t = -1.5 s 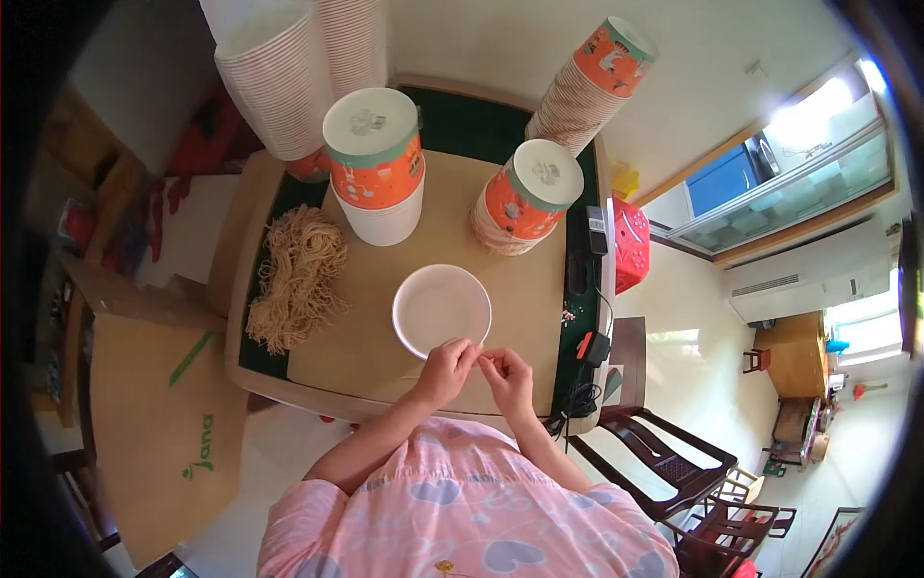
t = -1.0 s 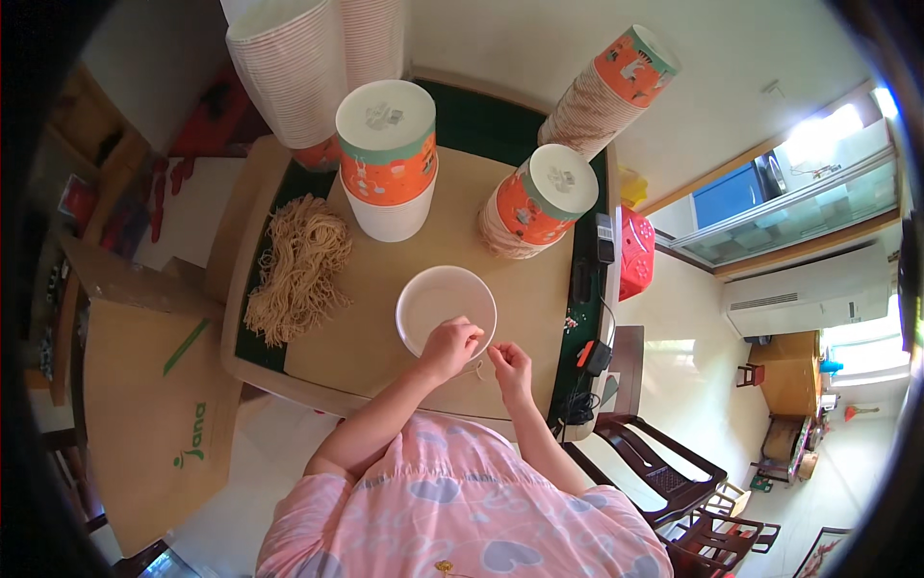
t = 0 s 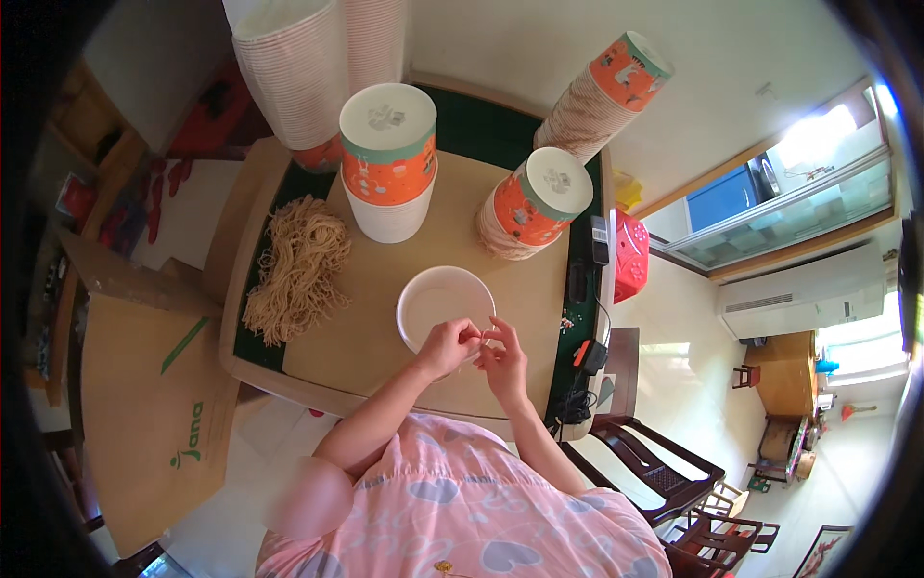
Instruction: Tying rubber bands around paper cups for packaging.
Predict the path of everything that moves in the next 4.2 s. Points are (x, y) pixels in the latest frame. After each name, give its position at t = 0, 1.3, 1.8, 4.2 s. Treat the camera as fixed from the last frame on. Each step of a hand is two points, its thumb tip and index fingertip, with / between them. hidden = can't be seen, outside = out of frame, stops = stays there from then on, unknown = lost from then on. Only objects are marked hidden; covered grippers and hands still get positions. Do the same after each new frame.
orange and green paper cup with white interior: (446, 314) (449, 320) (446, 320) (438, 339)
right hand: (485, 349)/(492, 321) (480, 345)/(483, 342) (489, 342)/(490, 338) (488, 350)/(498, 336)

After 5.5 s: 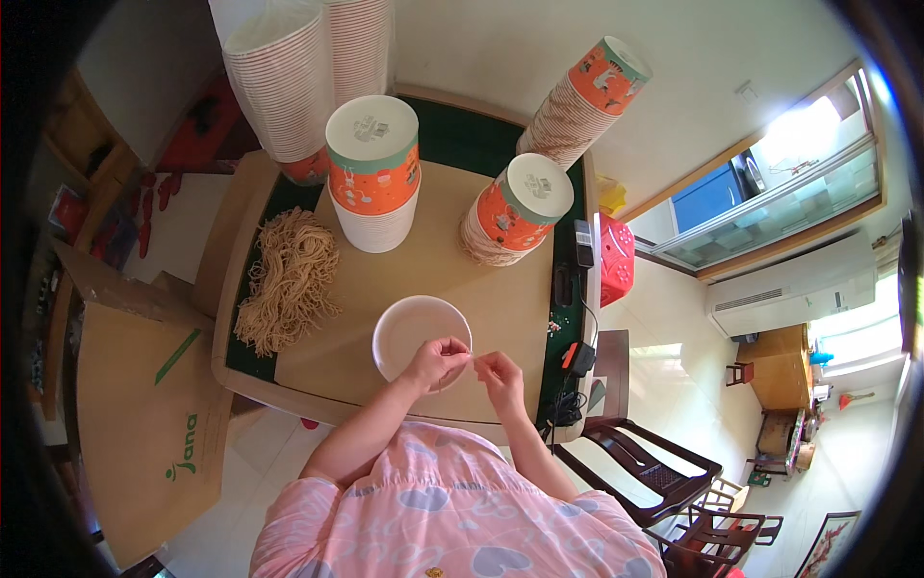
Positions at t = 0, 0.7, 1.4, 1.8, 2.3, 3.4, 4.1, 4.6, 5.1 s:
left hand: (470, 355)/(470, 355) (467, 363)/(467, 360) (466, 355)/(463, 352) (467, 355)/(464, 354) (466, 359)/(465, 356) (463, 357)/(462, 355) (463, 358)/(459, 358) (462, 362)/(459, 359) (449, 355)/(448, 354)

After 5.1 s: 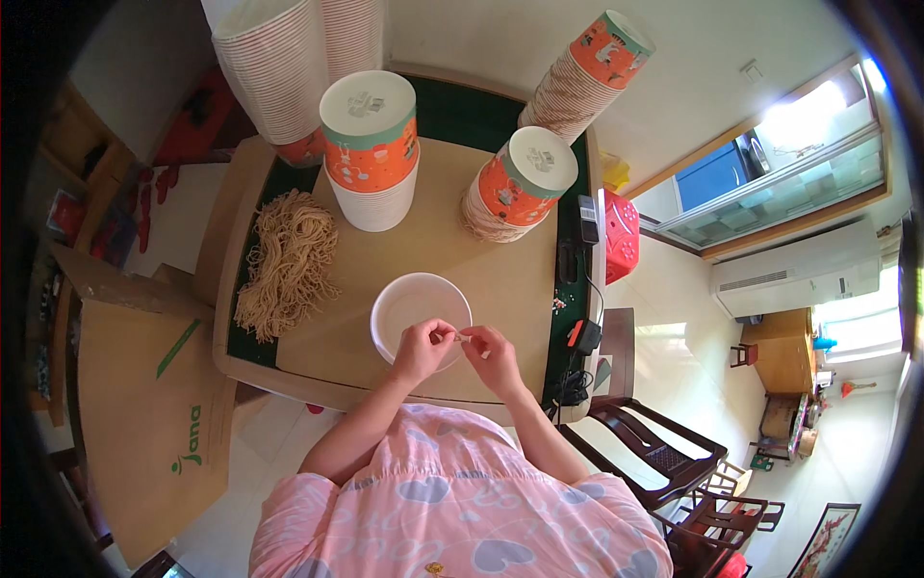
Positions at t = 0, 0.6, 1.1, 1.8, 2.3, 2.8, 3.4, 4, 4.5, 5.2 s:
orange and green paper cup with white interior: (422, 321) (419, 329) (418, 332) (417, 340) (419, 339) (415, 343) (447, 313) (449, 302) (433, 276) (413, 277)
piece of tan twine: (461, 338) (459, 340) (459, 339) (461, 349) (468, 355) (472, 359) (463, 325) (415, 283) (324, 265) (395, 347)
left hand: (452, 335)/(451, 333) (457, 341)/(455, 338) (454, 340)/(451, 337) (453, 351)/(452, 349) (461, 361)/(463, 362) (473, 376)/(467, 382) (451, 362)/(465, 354) (380, 303)/(392, 288) (292, 293)/(293, 278) (406, 366)/(417, 360)
right hand: (466, 344)/(466, 335) (463, 344)/(466, 340) (465, 342)/(467, 340) (472, 349)/(474, 345) (471, 357)/(474, 349) (472, 346)/(475, 343) (488, 274)/(485, 272) (416, 375)/(406, 367) (448, 354)/(440, 347) (455, 339)/(444, 336)

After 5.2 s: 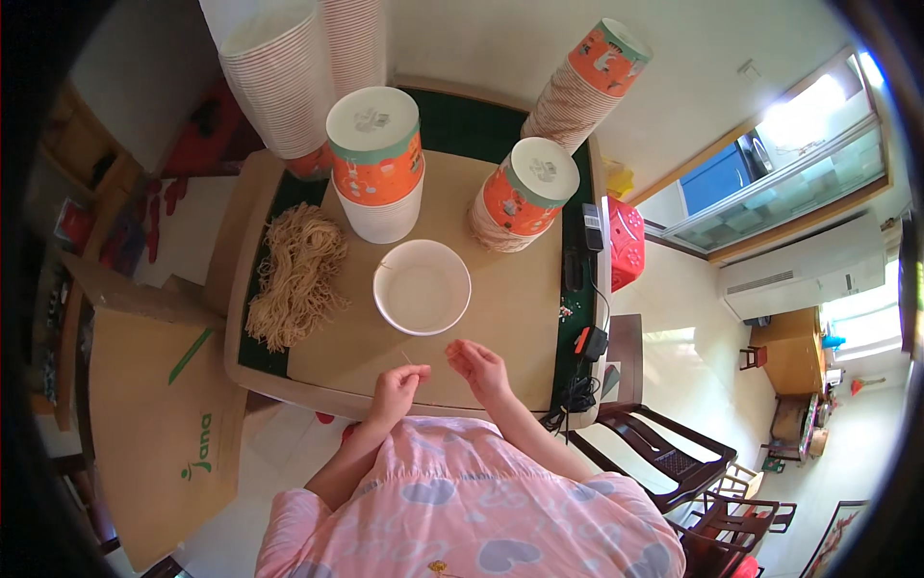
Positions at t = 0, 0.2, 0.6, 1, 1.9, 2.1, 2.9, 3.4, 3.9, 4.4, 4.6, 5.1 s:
orange and green paper cup with white interior: (422, 288) (422, 288) (422, 285) (433, 302) (434, 305) (436, 306) (450, 321) (450, 321) (449, 322) (447, 322) (447, 322) (449, 330)
piece of tan twine: (404, 355) (414, 350) (435, 337) (458, 323) (459, 327) (470, 323) (483, 340) (487, 334) (492, 335) (486, 346) (476, 351) (475, 354)
left hand: (416, 374)/(426, 368) (433, 362)/(437, 352) (451, 319)/(451, 311) (447, 322)/(448, 313) (454, 326)/(463, 312) (465, 332)/(471, 322) (479, 333)/(478, 334) (487, 335)/(486, 330) (491, 339)/(483, 338) (483, 336)/(477, 345) (482, 333)/(478, 350) (483, 342)/(478, 349)
right hand: (463, 348)/(452, 344) (487, 329)/(486, 321) (477, 331)/(476, 325) (470, 326)/(469, 325) (470, 328)/(472, 324) (475, 330)/(476, 326) (489, 346)/(490, 331) (489, 340)/(494, 327) (498, 332)/(503, 318) (489, 347)/(492, 344) (480, 354)/(483, 351) (478, 356)/(481, 353)

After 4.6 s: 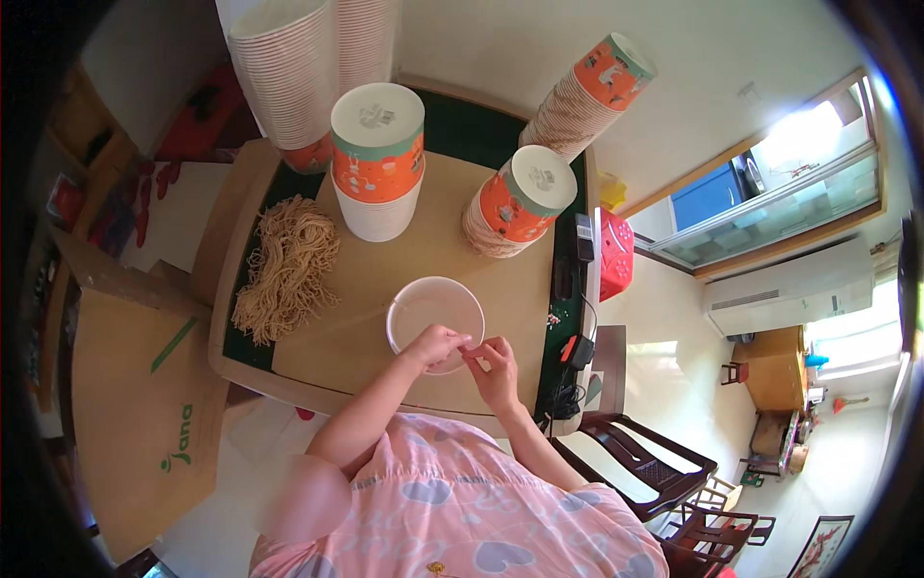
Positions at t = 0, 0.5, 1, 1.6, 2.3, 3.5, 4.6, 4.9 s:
orange and green paper cup with white interior: (436, 324) (437, 332) (428, 332) (428, 333) (425, 338) (423, 342) (418, 349) (418, 353)
left hand: (470, 336)/(465, 353) (471, 345)/(465, 352) (471, 354)/(469, 352) (466, 354)/(465, 352) (463, 351)/(461, 349) (461, 351)/(461, 343) (449, 349)/(445, 346) (451, 347)/(451, 343)

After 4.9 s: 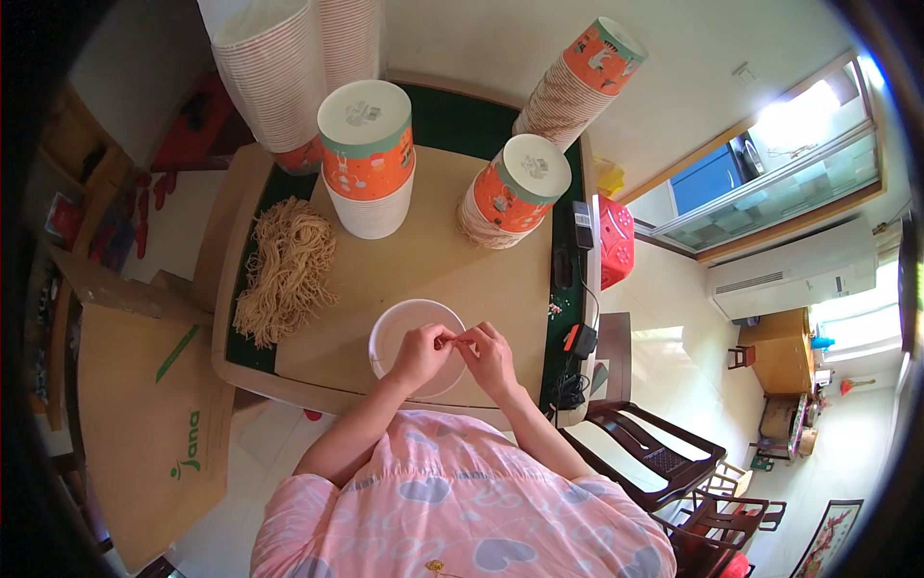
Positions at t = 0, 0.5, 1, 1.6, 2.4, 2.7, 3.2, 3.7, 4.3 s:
orange and green paper cup with white interior: (419, 348) (416, 346) (410, 347) (412, 347) (432, 347) (441, 354) (577, 233) (535, 162) (527, 179)
piece of tan twine: (452, 340) (453, 337) (457, 337) (472, 357) hidden hidden hidden hidden hidden
left hand: (451, 342)/(451, 337) (450, 334)/(447, 335) (453, 338)/(449, 340) (477, 380)/(474, 381) (387, 336)/(389, 339) (396, 328)/(406, 337) (379, 315)/(380, 297) outside (261, 429)/(332, 458)
right hand: (462, 342)/(464, 339) (459, 344)/(460, 342) (462, 342)/(465, 338) (467, 343)/(470, 340) (456, 316)/(453, 316) (465, 320)/(456, 315) (620, 258)/(628, 238) (557, 192)/(550, 180) (530, 196)/(531, 188)

